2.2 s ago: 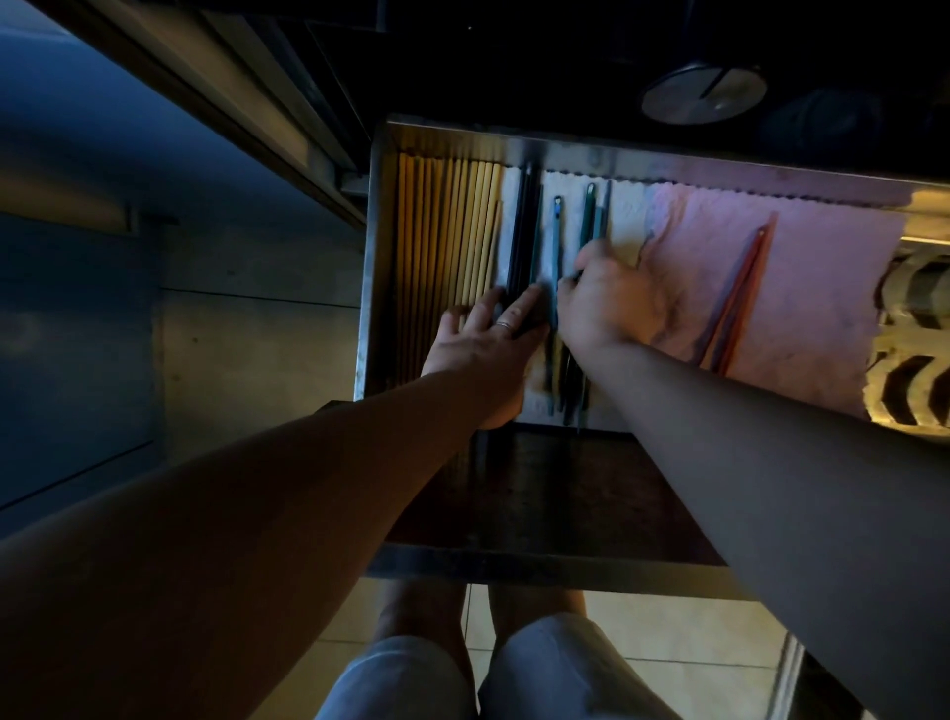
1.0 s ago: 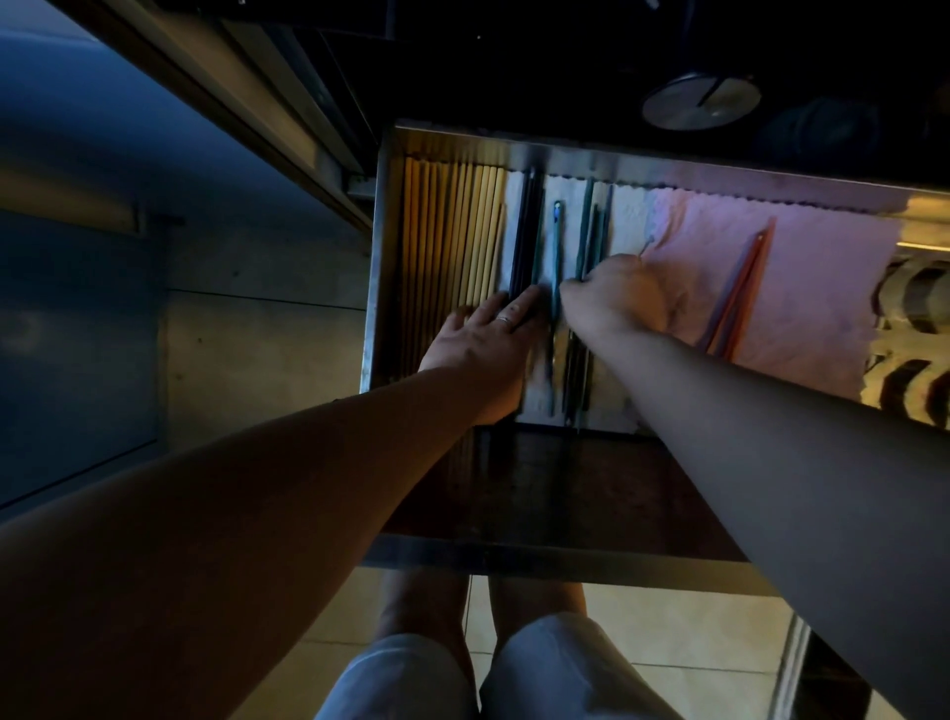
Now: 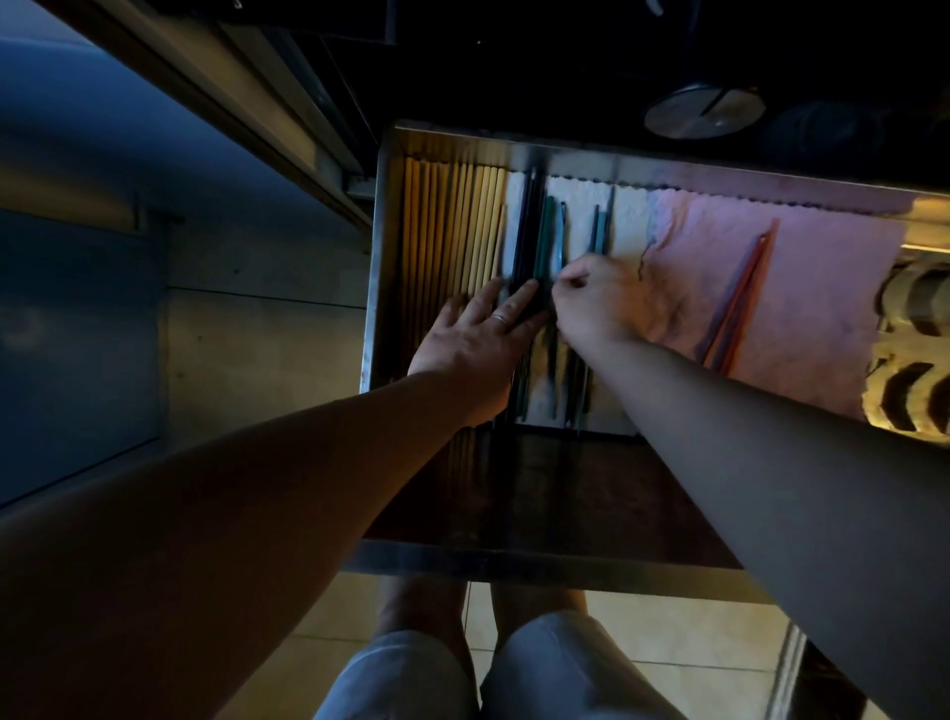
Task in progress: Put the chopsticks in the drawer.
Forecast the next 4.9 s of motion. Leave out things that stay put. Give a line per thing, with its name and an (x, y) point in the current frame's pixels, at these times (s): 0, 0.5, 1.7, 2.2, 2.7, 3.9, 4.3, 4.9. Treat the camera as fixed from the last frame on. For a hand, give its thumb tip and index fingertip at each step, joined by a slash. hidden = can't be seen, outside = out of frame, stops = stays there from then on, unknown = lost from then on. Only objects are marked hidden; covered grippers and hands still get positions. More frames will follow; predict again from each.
teal chopstick: (588, 315) (588, 315) (575, 308) (559, 300) stops
dark gray chopstick: hidden hidden (578, 317) (578, 317) (576, 314) (568, 299) stops
left hand: (499, 358)/(551, 293) (498, 361)/(547, 297) (503, 380)/(561, 318) (506, 363)/(541, 290) (505, 383)/(565, 325) (518, 371)/(565, 305) (645, 378)/(660, 340) (729, 349)/(705, 337)
right hand: (564, 280)/(554, 277) (558, 280)/(566, 290) (573, 269)/(589, 284) (541, 262)/(564, 282) (582, 280)/(580, 278) (602, 285)/(594, 279) (740, 312)/(735, 307) (772, 320)/(786, 323)

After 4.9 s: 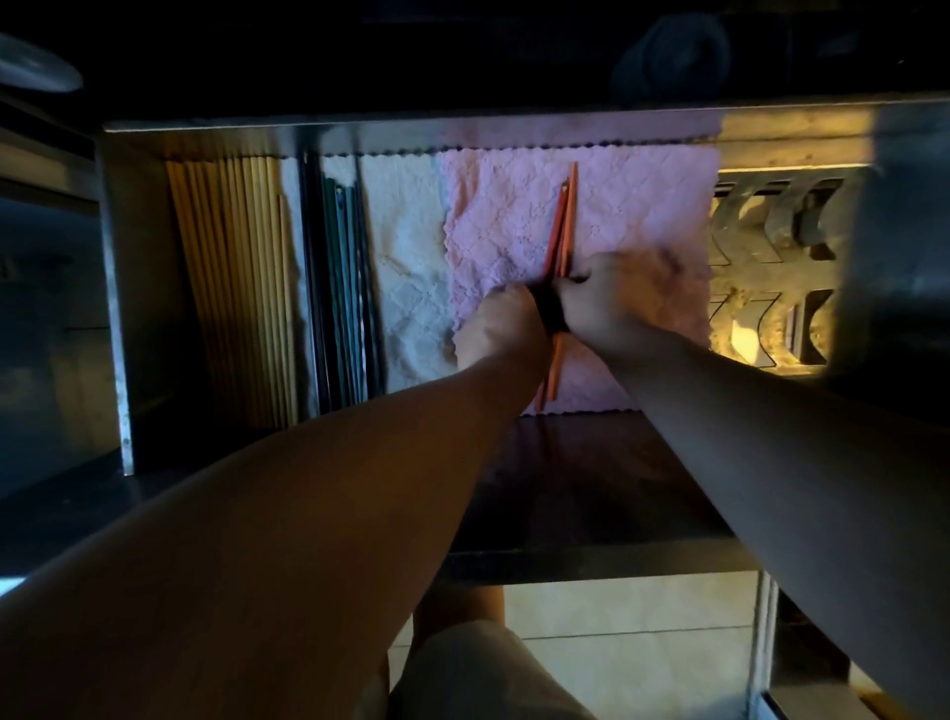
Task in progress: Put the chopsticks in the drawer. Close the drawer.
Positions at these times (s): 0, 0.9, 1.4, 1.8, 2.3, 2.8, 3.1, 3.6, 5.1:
red chopsticks: (546, 291) (511, 281) (356, 309) (331, 309) (293, 309) (289, 298) stops
orange chopstick: (563, 282) (556, 267) (389, 284) (363, 295) (338, 293) (321, 284) stops
metal drawer: (542, 334) (542, 334) (542, 334) (542, 334) (542, 334) (542, 334) (542, 334) (542, 334) (593, 238)
left hand: (546, 310)/(532, 300) (523, 292)/(505, 315) (392, 311)/(386, 325) unknown
right hand: (595, 272)/(617, 273) (547, 265)/(545, 278) (417, 279)/(414, 280) (385, 283)/(406, 298) (411, 283)/(401, 282) (402, 281)/(397, 289) (417, 305)/(421, 297) (426, 481)/(456, 373) outside/(815, 411)

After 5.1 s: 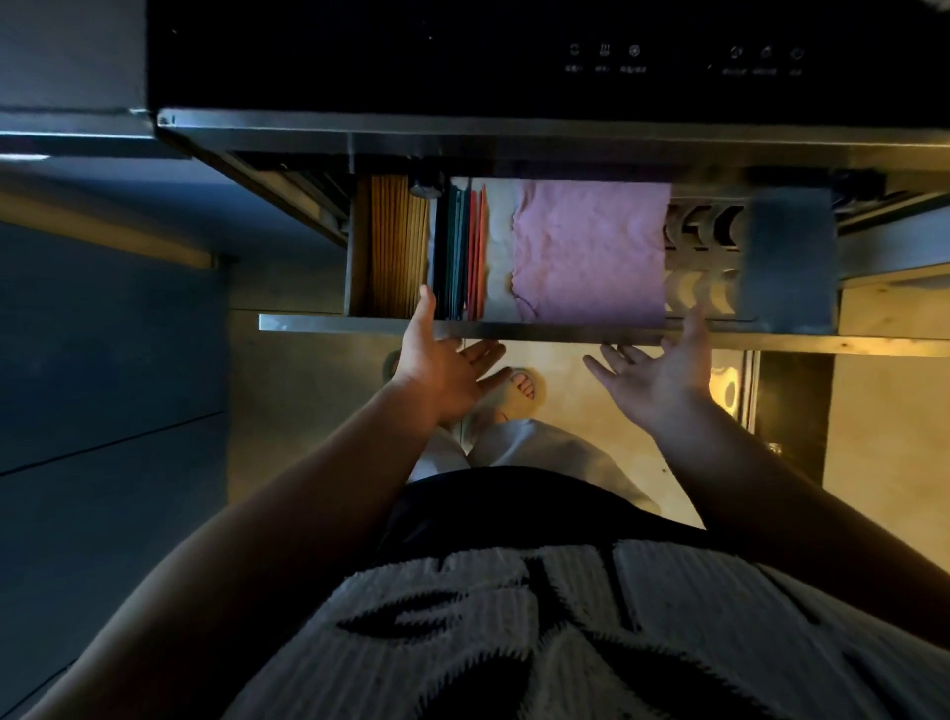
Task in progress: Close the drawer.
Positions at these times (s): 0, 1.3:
metal drawer: (594, 267) (592, 172)
left hand: (431, 282)/(490, 327) (486, 154)/(483, 172)
right hand: (689, 300)/(659, 322) (683, 163)/(654, 175)

